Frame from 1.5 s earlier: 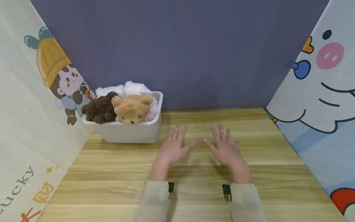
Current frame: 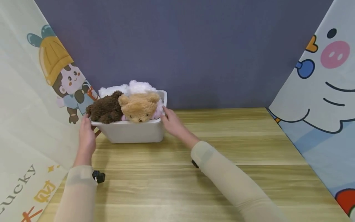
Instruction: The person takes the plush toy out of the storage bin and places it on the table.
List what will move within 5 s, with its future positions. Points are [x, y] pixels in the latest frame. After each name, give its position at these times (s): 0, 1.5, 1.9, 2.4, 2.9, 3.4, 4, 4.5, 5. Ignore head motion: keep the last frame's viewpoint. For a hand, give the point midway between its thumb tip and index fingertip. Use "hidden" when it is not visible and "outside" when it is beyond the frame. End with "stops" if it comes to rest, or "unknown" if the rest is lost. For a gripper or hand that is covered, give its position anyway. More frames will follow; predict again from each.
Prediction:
tan teddy bear in pink shirt: [140, 109] [134, 109] [135, 110] [136, 110] [137, 110] [139, 105] [150, 83] [183, 62] [198, 77]
left hand: [85, 115] [100, 121] stops
right hand: [163, 109] [137, 100] [138, 104] [140, 104] [141, 103] [143, 96] [166, 61] [209, 39] [216, 56]

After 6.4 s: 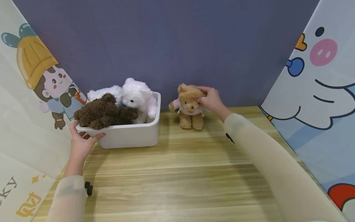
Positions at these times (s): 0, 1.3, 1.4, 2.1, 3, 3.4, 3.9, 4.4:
tan teddy bear in pink shirt: [191, 107] [188, 108] [189, 108] [191, 105] [199, 100] stops
right hand: [197, 93] [196, 89] [197, 89] [191, 84] [130, 80] [104, 94] [92, 105] [92, 108]

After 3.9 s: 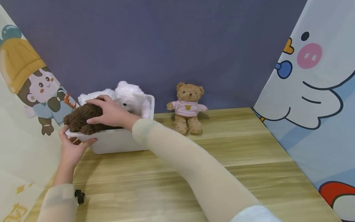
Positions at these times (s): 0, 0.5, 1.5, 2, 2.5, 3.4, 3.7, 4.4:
dark brown teddy bear: [89, 119] [87, 119] [88, 120] [90, 117] [92, 114] [104, 86] [123, 68] [201, 63]
right hand: [85, 111] [85, 114] [89, 114] [93, 112] [94, 106] [116, 65] [147, 50] [226, 47]

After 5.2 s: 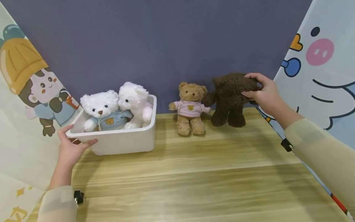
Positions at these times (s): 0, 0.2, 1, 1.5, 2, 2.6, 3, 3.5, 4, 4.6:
dark brown teddy bear: hidden [231, 103] [230, 109] [237, 110] [228, 108] [223, 107] [222, 105] stops

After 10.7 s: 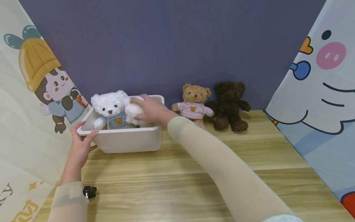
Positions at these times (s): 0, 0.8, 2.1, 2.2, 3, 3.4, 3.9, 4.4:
pale pink and white plush bear: [137, 112] [147, 92] [194, 112] [193, 115] [186, 135] [188, 139] [193, 134] [192, 134]
right hand: [132, 110] [155, 68] [209, 83] [207, 87] [183, 122] [183, 129] [195, 119] [189, 117]

